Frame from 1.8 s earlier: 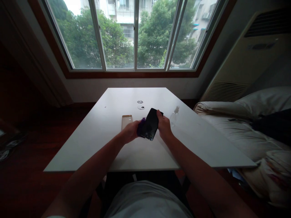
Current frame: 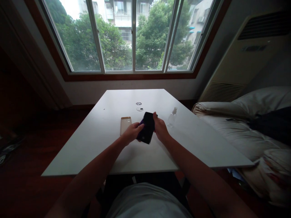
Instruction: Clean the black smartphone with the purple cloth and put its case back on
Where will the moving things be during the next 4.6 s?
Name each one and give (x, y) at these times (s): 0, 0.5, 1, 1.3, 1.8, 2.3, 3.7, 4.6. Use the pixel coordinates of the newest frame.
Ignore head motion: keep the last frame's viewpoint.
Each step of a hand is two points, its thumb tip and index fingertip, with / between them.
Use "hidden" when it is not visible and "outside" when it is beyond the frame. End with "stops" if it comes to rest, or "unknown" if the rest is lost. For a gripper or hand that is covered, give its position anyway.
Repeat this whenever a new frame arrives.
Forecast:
black smartphone: (147, 128) (143, 123) (141, 125) (141, 125) (139, 129) (137, 126) (134, 126) hidden
purple cloth: (141, 129) (135, 125) (135, 124) (135, 125) (137, 125) (140, 126) (160, 118) (142, 130)
left hand: (145, 124)/(145, 127) (139, 119)/(139, 119) (139, 119)/(140, 123) (141, 119)/(142, 124) (147, 125)/(139, 120) (138, 118)/(143, 122) (127, 113)/(140, 117) unknown
right hand: (154, 113)/(152, 122) (146, 123)/(144, 122) (140, 131)/(138, 127) (141, 129)/(140, 126) (144, 127)/(141, 120) (143, 122)/(145, 118) (161, 114)/(167, 111) (140, 126)/(140, 123)

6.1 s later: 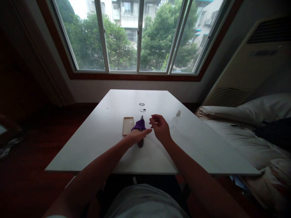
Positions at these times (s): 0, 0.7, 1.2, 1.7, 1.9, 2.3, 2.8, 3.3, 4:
black smartphone: hidden (147, 129) (150, 123) (147, 120) (148, 119) (151, 122) (153, 125) (150, 122) (154, 126)
purple cloth: hidden (149, 125) (151, 123) (146, 131) (147, 128) (154, 121) (159, 118) (149, 130) (163, 116)
right hand: (151, 119)/(150, 117) (147, 123)/(146, 124) (152, 118)/(151, 117) (143, 129)/(142, 127) (146, 124)/(145, 127) (155, 116)/(152, 122) (159, 115)/(156, 117) (148, 126)/(146, 124) (164, 113)/(164, 110)

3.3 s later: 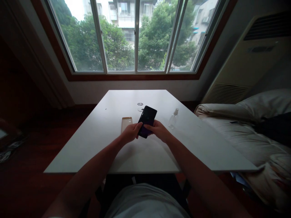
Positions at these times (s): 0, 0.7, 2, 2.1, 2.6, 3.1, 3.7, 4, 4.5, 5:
black smartphone: (147, 122) (151, 125) (148, 121) (148, 121) (147, 120) (148, 122) (149, 122) (149, 124) (150, 125) (150, 127)
purple cloth: (146, 129) (159, 115) (147, 127) (147, 126) (146, 124) (148, 123) (148, 121) (156, 116) (158, 113) (155, 115)
left hand: (142, 123)/(140, 133) (146, 127)/(141, 138) (141, 122)/(140, 133) (141, 121)/(140, 132) (140, 121)/(139, 132) (143, 124)/(140, 134) stops
right hand: (145, 125)/(143, 123) (160, 112)/(160, 109) (146, 123)/(143, 125) (146, 122)/(143, 124) (150, 123)/(145, 119) (147, 123)/(144, 121) (149, 120)/(146, 116) (156, 113)/(152, 111) (158, 114)/(158, 108) (161, 112)/(154, 111)

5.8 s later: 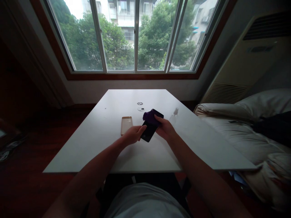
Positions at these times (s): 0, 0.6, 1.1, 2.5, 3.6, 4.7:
black smartphone: (151, 126) (151, 127) (149, 126) (150, 123) (141, 119) (142, 117)
purple cloth: (153, 117) (155, 116) (154, 117) (159, 116) (144, 135) (144, 132)
left hand: (146, 126)/(141, 136) (147, 126)/(143, 137) (145, 124)/(142, 135) (144, 123)/(141, 134) (135, 117)/(137, 127) (136, 118)/(137, 127)
right hand: (155, 115)/(150, 113) (160, 111)/(154, 114) (154, 115)/(151, 112) (157, 113)/(158, 111) (140, 130)/(140, 134) (142, 131)/(141, 129)

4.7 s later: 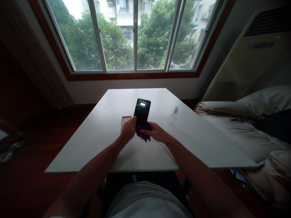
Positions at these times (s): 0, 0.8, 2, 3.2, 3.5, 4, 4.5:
black smartphone: (141, 116) (139, 116) (145, 126) (140, 121) (139, 121) (140, 122) (138, 119)
purple cloth: (144, 131) (152, 120) (155, 116) (137, 123) (136, 123) (143, 117) (136, 125)
left hand: (135, 117)/(136, 126) (143, 122)/(142, 130) (139, 117)/(146, 124) (130, 114)/(137, 121) (129, 113)/(135, 120) (129, 113)/(138, 120) (127, 113)/(135, 121)
right hand: (141, 130)/(141, 128) (151, 117)/(152, 114) (155, 115)/(157, 113) (141, 129)/(136, 126) (141, 129)/(135, 127) (146, 124)/(142, 120) (139, 132)/(135, 130)

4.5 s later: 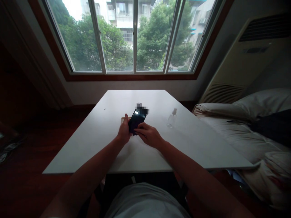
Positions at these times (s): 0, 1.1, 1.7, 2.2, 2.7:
purple cloth: (135, 126) (135, 128) (148, 117) (150, 115) (146, 115)
left hand: (127, 113)/(134, 122) (129, 115)/(135, 122) (131, 115)/(138, 121) (130, 115)/(136, 122) (133, 116)/(137, 122)
right hand: (139, 133)/(134, 130) (137, 134)/(134, 130) (146, 122)/(144, 117) (148, 122)/(146, 116) (143, 123)/(144, 113)

